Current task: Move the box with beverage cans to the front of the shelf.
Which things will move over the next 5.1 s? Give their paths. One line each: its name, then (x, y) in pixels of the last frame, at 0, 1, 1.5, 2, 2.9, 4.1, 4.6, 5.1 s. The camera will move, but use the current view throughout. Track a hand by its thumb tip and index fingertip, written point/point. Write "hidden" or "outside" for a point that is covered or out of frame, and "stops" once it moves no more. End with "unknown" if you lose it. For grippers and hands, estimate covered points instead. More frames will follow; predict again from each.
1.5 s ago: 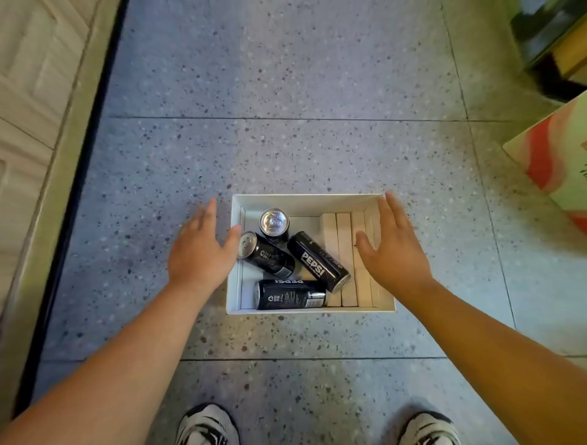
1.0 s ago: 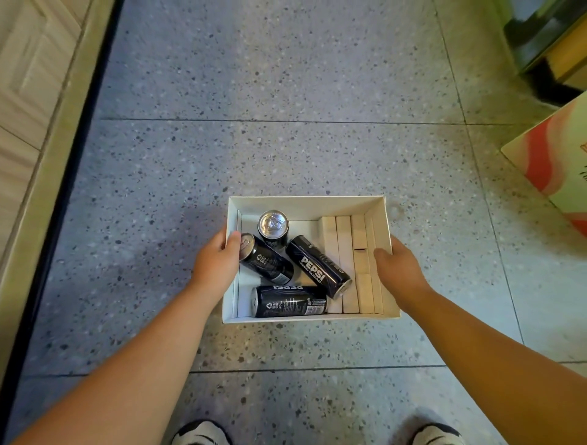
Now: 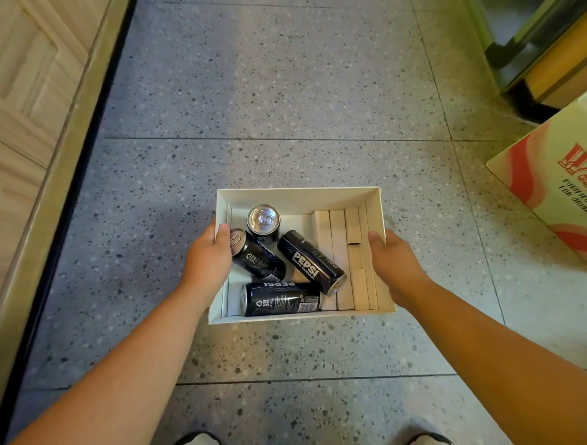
white cardboard box: (302, 254) hidden hidden hidden hidden outside outside outside
black Pepsi can: (263, 225) hidden hidden hidden hidden outside outside outside
black Pepsi can: (258, 256) hidden hidden hidden hidden outside outside outside
black Pepsi can: (312, 262) hidden hidden hidden hidden outside outside outside
black Pepsi can: (281, 299) hidden hidden hidden hidden outside outside outside

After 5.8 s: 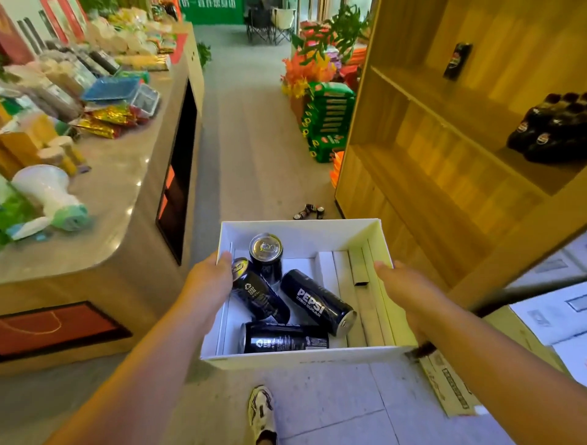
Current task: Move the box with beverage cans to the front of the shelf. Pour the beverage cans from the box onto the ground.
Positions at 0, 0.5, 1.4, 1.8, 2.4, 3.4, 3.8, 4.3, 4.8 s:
white cardboard box: (306, 291) (298, 151) (332, 91) (329, 90) (323, 145) (320, 224) (317, 236) (317, 240) (319, 231)
black Pepsi can: (266, 256) (281, 149) (332, 105) (338, 107) (330, 156) (331, 230) (327, 243) (327, 247) (326, 241)
black Pepsi can: (260, 292) (272, 166) (320, 107) (324, 104) (319, 152) (320, 225) (316, 237) stops
black Pepsi can: (318, 303) (303, 157) (332, 94) (328, 93) (322, 146) (320, 225) (316, 237) (316, 242) (320, 231)
black Pepsi can: (284, 339) (280, 183) (316, 107) (313, 102) (309, 152) (310, 228) (306, 239) (307, 242) (310, 234)
left hand: (226, 251)/(236, 261) (257, 136)/(263, 145) (322, 95)/(321, 101) (333, 96)/(332, 105) (327, 146)/(327, 154) (323, 218)/(323, 222) (320, 230)/(321, 233) (321, 233)/(322, 236) (323, 228)/(324, 227)
right hand: (379, 260)/(386, 256) (352, 161)/(359, 167) (367, 124)/(369, 131) (357, 129)/(360, 138) (341, 179)/(344, 186) (335, 250)/(335, 251) (329, 262)/(328, 263) (328, 265)/(330, 269) (337, 257)/(341, 263)

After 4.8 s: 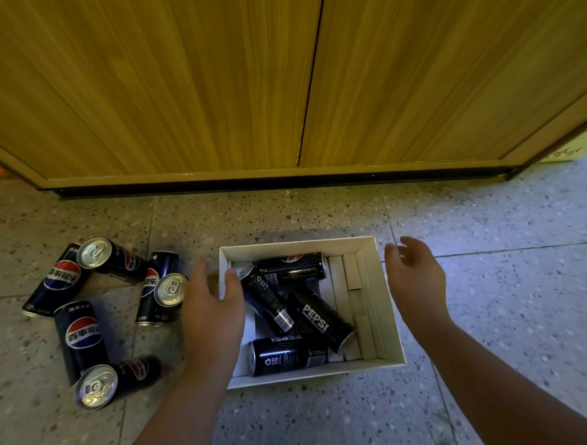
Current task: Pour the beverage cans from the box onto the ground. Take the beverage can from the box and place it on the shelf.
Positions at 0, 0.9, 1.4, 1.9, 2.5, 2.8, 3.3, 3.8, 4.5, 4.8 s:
black Pepsi can: (292, 269) (290, 266) (293, 265) (303, 259) (332, 210) hidden hidden hidden hidden hidden
black Pepsi can: (266, 300) (257, 289) (257, 282) (259, 275) (239, 203) hidden hidden hidden hidden hidden
left hand: (232, 268)/(212, 259) (274, 278)/(242, 292) (277, 271)/(239, 277) (283, 278)/(260, 265) (276, 216)/(230, 177) unknown
right hand: (391, 243)/(399, 235) (304, 247)/(308, 260) (298, 252)/(303, 264) (290, 266)/(313, 247) (309, 231)/(344, 186) unknown

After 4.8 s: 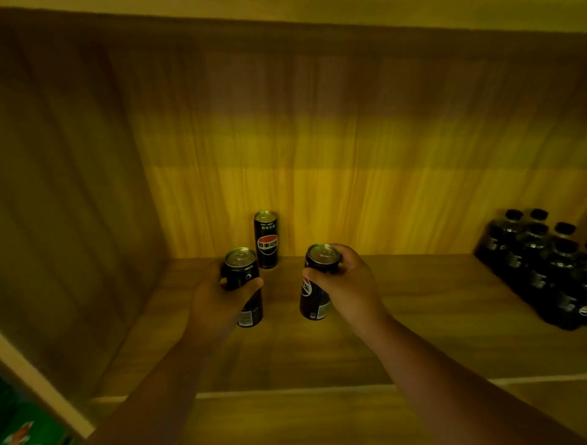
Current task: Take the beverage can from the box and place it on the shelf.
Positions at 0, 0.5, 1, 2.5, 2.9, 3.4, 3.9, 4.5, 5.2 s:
black Pepsi can: (318, 282) (307, 259) (292, 244) (291, 242) (291, 242) (291, 242) hidden hidden hidden
black Pepsi can: (244, 286) (262, 261) (266, 253) (266, 258) (266, 258) (266, 258) hidden hidden hidden
left hand: (260, 281)/(243, 260) (277, 257)/(260, 239) (280, 249)/(260, 234) (289, 308)/(265, 276) (353, 400)/(313, 343) outside outside outside outside
right hand: (303, 273)/(319, 250) (293, 247)/(308, 231) (279, 236)/(292, 220) (316, 299)/(324, 265) (408, 404)/(400, 342) outside outside outside outside

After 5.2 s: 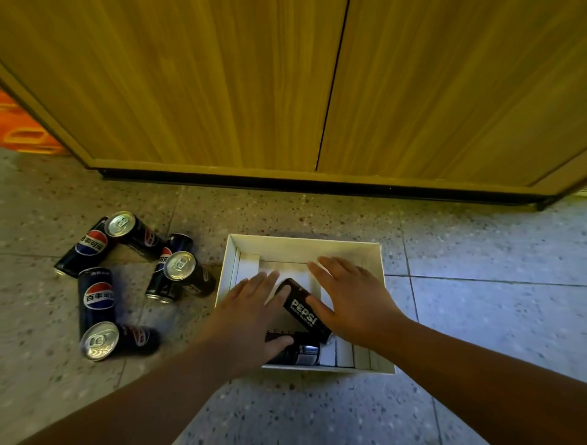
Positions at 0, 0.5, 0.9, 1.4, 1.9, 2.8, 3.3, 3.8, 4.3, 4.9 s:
black Pepsi can: (304, 310) (304, 310) (303, 306) (306, 299) (314, 286) (317, 272) (333, 205) hidden hidden hidden
black Pepsi can: (293, 350) (293, 350) (285, 348) (292, 336) (292, 318) (280, 288) (287, 205) hidden hidden hidden
left hand: (291, 339)/(279, 292) (282, 350)/(276, 298) (273, 358)/(257, 331) (282, 340)/(273, 312) (297, 330)/(295, 289) (294, 306)/(285, 271) (303, 223)/(287, 181) unknown
right hand: (308, 293)/(311, 259) (307, 322)/(311, 282) (305, 340)/(317, 301) (313, 324)/(324, 298) (304, 294)/(315, 273) (309, 282)/(317, 253) (320, 214)/(334, 174) unknown

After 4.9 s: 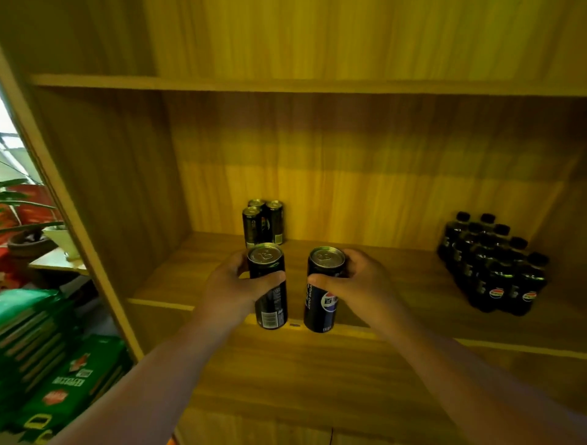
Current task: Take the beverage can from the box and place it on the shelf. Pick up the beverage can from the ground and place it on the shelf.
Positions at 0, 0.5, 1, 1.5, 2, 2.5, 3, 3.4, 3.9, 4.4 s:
black Pepsi can: (324, 288) (289, 245) (277, 237) (275, 234) stops
black Pepsi can: (269, 285) (246, 252) (250, 244) stops
left hand: (284, 272)/(267, 249) (256, 242)/(248, 226) (260, 235)/(251, 221) (258, 232)/(248, 222) (256, 232)/(248, 221) (243, 243)/(225, 230) (214, 269)/(218, 245) (212, 321)/(213, 284) (183, 433)/(189, 371) outside/(154, 429)
right hand: (307, 280)/(324, 253) (274, 234)/(285, 220) (265, 224)/(278, 214) (263, 223)/(276, 215) (262, 224)/(275, 217) (271, 234)/(288, 227) (246, 264)/(263, 242) (241, 315)/(258, 282) (204, 424)/(226, 366) outside/(190, 439)

